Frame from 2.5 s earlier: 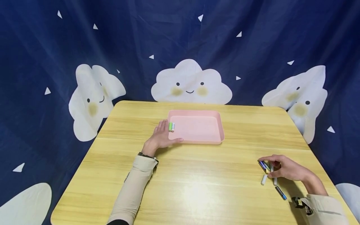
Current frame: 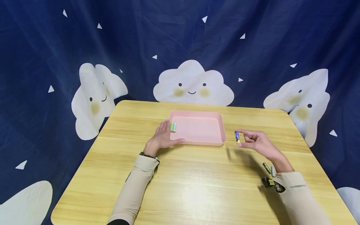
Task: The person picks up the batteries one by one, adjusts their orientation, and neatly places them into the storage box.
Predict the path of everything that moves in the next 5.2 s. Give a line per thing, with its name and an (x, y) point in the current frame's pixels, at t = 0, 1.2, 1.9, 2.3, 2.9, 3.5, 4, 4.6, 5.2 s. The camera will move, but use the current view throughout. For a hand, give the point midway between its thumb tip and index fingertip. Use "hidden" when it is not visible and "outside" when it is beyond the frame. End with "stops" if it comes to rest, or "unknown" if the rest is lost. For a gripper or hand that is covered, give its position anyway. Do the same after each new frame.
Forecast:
blue and gold battery: (237, 137) (209, 126) (195, 124) (190, 124) (183, 126) (180, 128) (179, 128) stops
right hand: (237, 137) (209, 127) (195, 124) (189, 125) (181, 128) (179, 130) (177, 130) stops

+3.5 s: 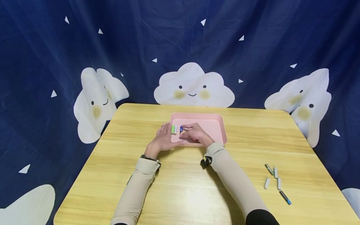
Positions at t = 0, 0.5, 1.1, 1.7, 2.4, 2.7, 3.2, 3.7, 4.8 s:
right hand: (180, 132) (178, 132) (176, 131) (176, 131) (184, 123) (192, 122) (227, 127) (253, 138) (273, 169)

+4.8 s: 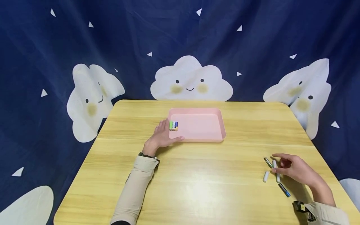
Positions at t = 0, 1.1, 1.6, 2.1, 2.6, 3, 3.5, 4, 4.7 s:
light gray battery: (275, 164) (275, 166) (273, 158) (265, 147) (252, 139) (239, 132) (223, 126) (208, 120) (188, 122)
right hand: (272, 163) (273, 167) (273, 159) (265, 148) (252, 139) (239, 132) (223, 126) (207, 121) (187, 122)

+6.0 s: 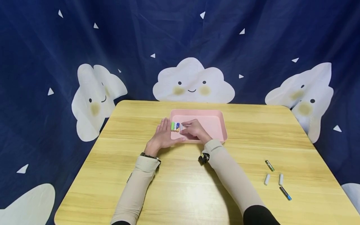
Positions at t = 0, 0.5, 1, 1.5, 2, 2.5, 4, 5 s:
right hand: (180, 129) (178, 129) (179, 129) (189, 125) (214, 120) (249, 130) (266, 185) (260, 181)

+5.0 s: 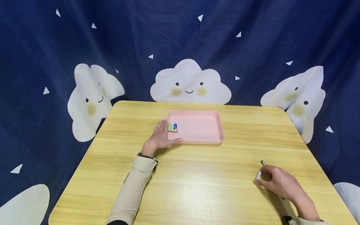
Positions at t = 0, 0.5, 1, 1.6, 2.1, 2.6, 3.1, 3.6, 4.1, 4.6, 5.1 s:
light gray battery: (259, 176) (249, 160) (241, 148) (228, 136) (213, 128) (200, 124) (190, 122) (185, 124) (182, 127) stops
right hand: (256, 180) (248, 162) (240, 150) (227, 137) (213, 130) (199, 125) (189, 123) (184, 126) (180, 128) (179, 130) (178, 130)

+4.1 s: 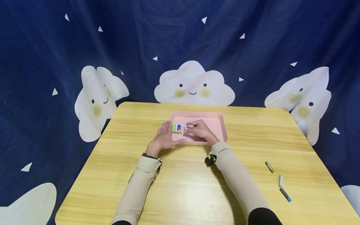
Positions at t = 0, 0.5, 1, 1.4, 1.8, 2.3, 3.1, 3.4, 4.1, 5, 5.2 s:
right hand: (184, 129) (183, 131) (182, 131) (181, 130) (182, 131) (183, 126) (202, 125) (225, 127) (256, 138) (268, 164) (269, 166)

